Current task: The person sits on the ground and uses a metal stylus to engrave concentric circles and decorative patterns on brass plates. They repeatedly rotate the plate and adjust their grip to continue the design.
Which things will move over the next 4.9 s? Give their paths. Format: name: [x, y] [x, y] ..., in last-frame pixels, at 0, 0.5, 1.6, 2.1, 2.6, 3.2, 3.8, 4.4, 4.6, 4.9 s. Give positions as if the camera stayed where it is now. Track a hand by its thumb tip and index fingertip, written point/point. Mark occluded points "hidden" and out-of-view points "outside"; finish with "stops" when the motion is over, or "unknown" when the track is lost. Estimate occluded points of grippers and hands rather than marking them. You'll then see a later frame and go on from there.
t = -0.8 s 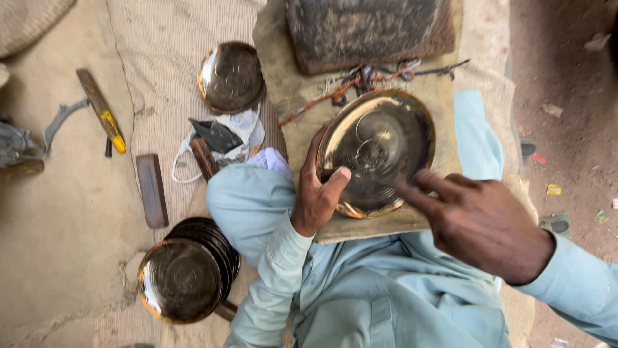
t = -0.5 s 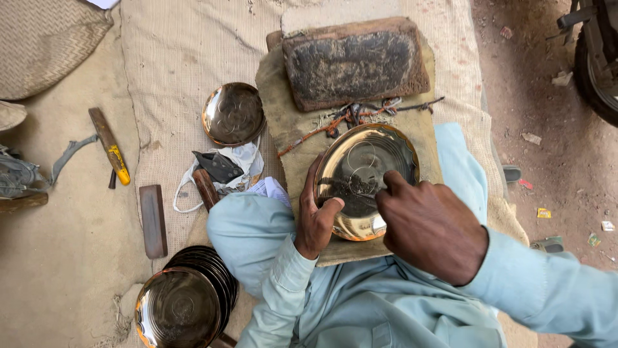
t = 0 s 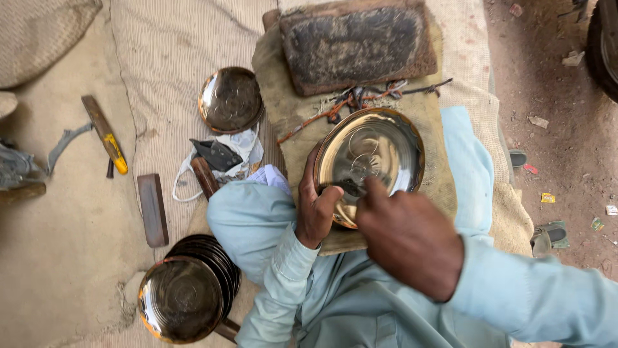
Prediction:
engraved brass plate: [370, 164] [368, 166] [368, 166] [364, 167] [367, 167] [367, 161] [352, 170] stops
two-pronged metal stylus (divider): [359, 191] [360, 186] [394, 189] [392, 197] [386, 186] [451, 181] [412, 229] [404, 227] [404, 226] [389, 212]
left hand: [335, 191]/[330, 140] [334, 191]/[329, 140] [334, 192]/[329, 141] [331, 192]/[325, 141] [332, 191]/[326, 141] [345, 208]/[336, 167] [345, 222]/[341, 201] [350, 219]/[342, 201] stops
right hand: [383, 227]/[383, 215] [396, 219]/[392, 201] [423, 211]/[403, 190] [405, 213]/[416, 202] [397, 193]/[412, 189] [454, 204]/[454, 181] [415, 252]/[412, 216] [407, 250]/[403, 215] [408, 249]/[402, 214] [409, 234]/[392, 202]

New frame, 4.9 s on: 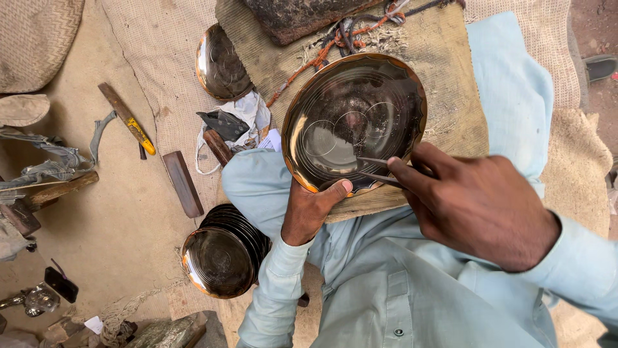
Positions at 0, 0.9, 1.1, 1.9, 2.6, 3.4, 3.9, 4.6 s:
two-pronged metal stylus (divider): [391, 173] [385, 167] [395, 167] [397, 170] [391, 165] [347, 159] [383, 155] [397, 145]
left hand: [350, 183]/[346, 162] [343, 181]/[339, 158] [346, 180]/[341, 158] [348, 183]/[346, 161] [350, 183]/[349, 161] [360, 183]/[363, 168] stops
right hand: [415, 198]/[397, 160] [406, 183]/[399, 161] [400, 191]/[397, 153] [405, 194]/[403, 156] [413, 192]/[393, 149] [394, 200]/[388, 178] [430, 189]/[398, 165] [415, 169]/[403, 131]

